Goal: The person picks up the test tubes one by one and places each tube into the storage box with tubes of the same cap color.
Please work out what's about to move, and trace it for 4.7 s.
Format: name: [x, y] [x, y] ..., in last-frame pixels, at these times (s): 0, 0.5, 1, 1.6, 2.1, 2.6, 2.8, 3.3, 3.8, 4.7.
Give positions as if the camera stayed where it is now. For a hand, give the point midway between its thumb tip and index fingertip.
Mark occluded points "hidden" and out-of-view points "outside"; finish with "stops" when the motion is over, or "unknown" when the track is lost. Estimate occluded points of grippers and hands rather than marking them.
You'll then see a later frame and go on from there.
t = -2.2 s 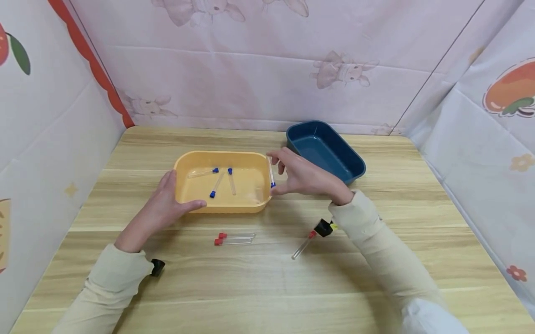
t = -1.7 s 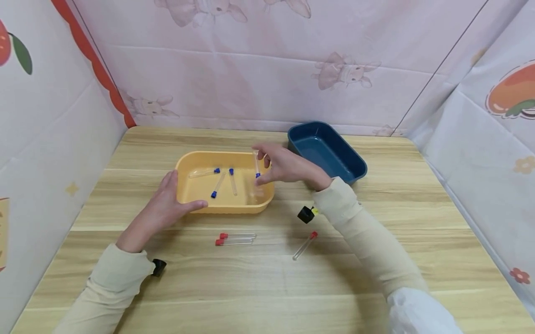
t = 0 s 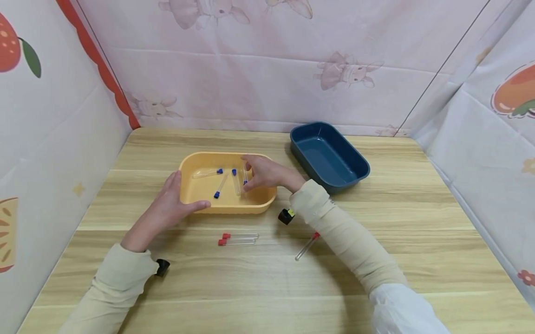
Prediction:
blue-capped test tube: [245, 175] [245, 175] [245, 190] stops
right hand: [238, 173] [238, 173] [239, 171] [256, 152] [281, 146] [323, 144] [347, 144] [386, 152] [371, 169] [357, 173]

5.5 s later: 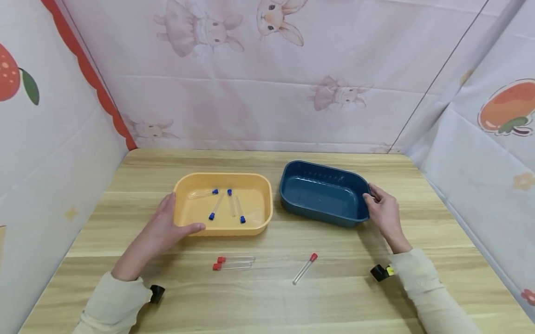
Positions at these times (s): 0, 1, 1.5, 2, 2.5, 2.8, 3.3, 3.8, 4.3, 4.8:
left hand: [189, 206] [190, 206] [191, 206] [186, 204] [179, 200] [177, 201] [209, 235] [224, 251] [225, 255] [233, 262]
right hand: [362, 188] [359, 188] [359, 192] [359, 203] stops

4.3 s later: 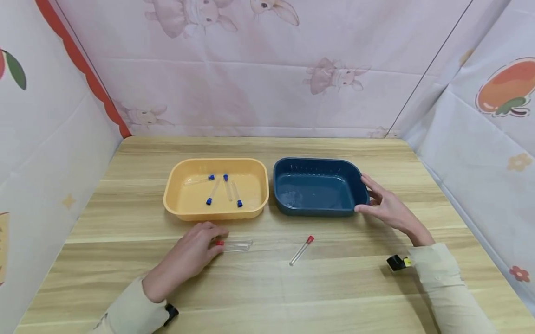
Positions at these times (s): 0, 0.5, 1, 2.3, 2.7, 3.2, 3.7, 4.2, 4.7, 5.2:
red-capped test tube: [231, 249] [236, 245] [242, 243] [249, 244] [258, 255] [264, 256] [258, 257] stops
left hand: [222, 240] [230, 247] [236, 249] [245, 252] [253, 260] [263, 262] [258, 253] stops

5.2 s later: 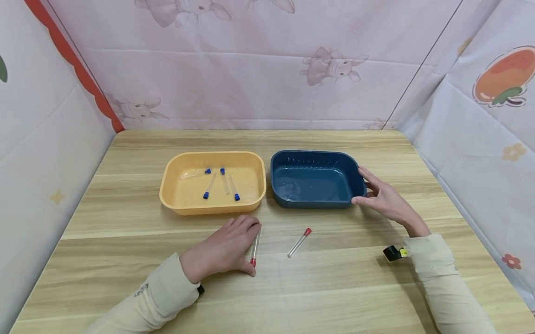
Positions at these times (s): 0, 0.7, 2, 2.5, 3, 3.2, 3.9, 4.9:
red-capped test tube: [255, 249] [257, 247] [309, 171] [325, 171] [326, 173] [328, 175] [328, 179] [325, 182]
left hand: [256, 249] [258, 247] [309, 175] [323, 174] [323, 174] [325, 174] [325, 179] [320, 166]

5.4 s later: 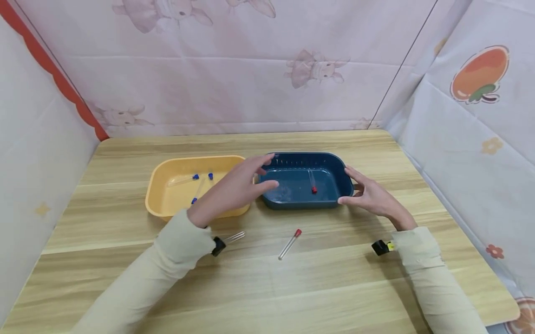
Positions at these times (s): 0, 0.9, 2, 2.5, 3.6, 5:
red-capped test tube: [229, 239] [229, 239] [229, 239] [229, 249] [236, 257] [240, 258]
left hand: [274, 169] [229, 214] [221, 235] [224, 240] [236, 250] [238, 252]

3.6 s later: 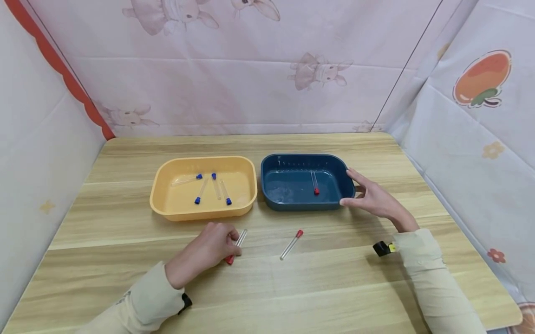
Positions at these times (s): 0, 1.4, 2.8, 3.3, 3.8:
red-capped test tube: [237, 247] [241, 249] [252, 246] [277, 224] [288, 196]
left hand: [238, 246] [240, 248] [255, 246] [279, 226] [290, 197]

